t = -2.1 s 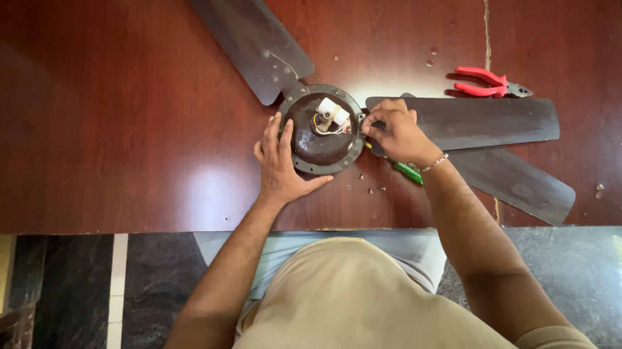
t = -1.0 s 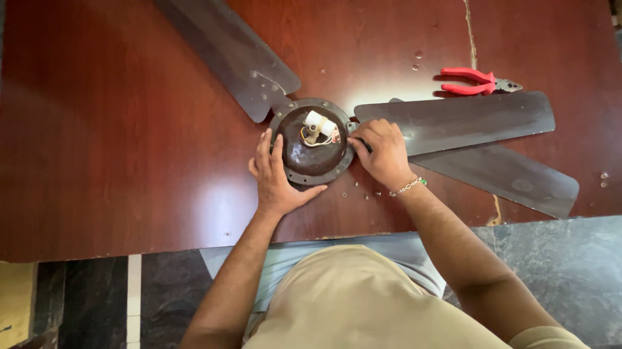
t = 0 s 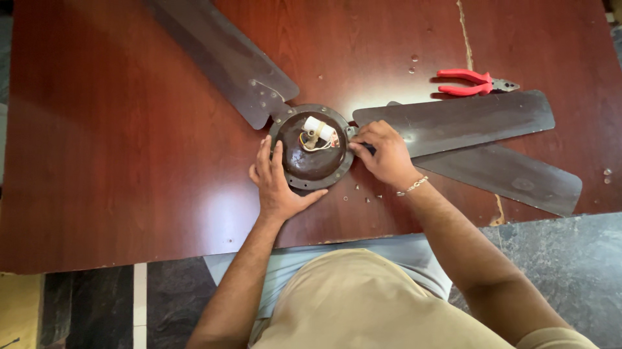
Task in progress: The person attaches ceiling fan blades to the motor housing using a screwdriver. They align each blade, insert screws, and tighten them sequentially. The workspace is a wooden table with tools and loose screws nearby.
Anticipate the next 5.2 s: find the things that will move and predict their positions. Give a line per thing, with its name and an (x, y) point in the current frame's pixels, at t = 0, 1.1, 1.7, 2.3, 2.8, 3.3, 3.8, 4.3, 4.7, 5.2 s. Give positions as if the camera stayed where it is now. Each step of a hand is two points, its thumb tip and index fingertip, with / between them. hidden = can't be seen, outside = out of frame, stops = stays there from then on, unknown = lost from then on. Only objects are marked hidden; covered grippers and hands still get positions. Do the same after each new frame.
green-handled screwdriver: hidden hidden (387, 171) (429, 147) (382, 130) (373, 132) (367, 135) (361, 121) (371, 122) (370, 125)
right hand: (350, 147)/(353, 141) (349, 148)/(358, 144) (393, 167)/(408, 167) (447, 143)/(456, 124) (400, 124)/(416, 111) (388, 128)/(399, 115) (380, 131)/(397, 116) (379, 114)/(394, 106) (401, 115)/(415, 104) (396, 121)/(409, 112)

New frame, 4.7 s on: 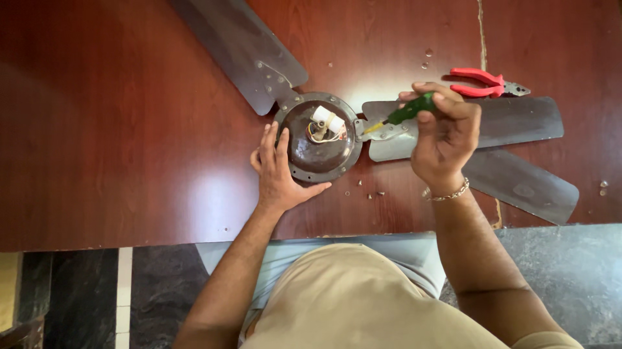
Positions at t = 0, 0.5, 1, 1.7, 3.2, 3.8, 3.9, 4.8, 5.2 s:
green-handled screwdriver: (398, 115) (398, 118) (397, 119) (396, 120) (408, 108) (420, 177) (411, 177) (400, 174) (400, 174)
left hand: (328, 184)/(285, 130) (327, 184)/(285, 130) (328, 185)/(284, 131) (328, 185)/(284, 131) (328, 184)/(283, 129) (329, 184)/(284, 128) (329, 184)/(285, 127) (348, 196)/(346, 191) (351, 194)/(348, 192)
right hand: (421, 110)/(438, 100) (415, 116)/(431, 108) (414, 115)/(428, 105) (405, 118)/(427, 115) (401, 105)/(433, 81) (429, 185)/(447, 184) (420, 187)/(433, 186) (384, 198)/(381, 185) (381, 195)/(380, 191)

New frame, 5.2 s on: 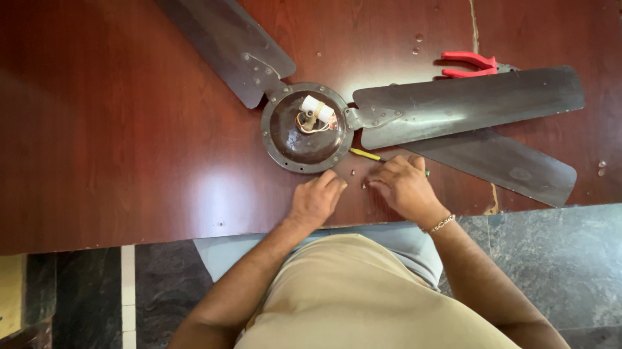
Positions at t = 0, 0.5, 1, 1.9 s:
small metal screw: (369, 181) (350, 175) (347, 172) hidden
left hand: (344, 187)/(342, 184) (342, 176)/(347, 175) (342, 174)/(345, 167) unknown
right hand: (375, 186)/(373, 182) (352, 186)/(354, 179) (353, 177)/(352, 169) (370, 86)/(372, 84)

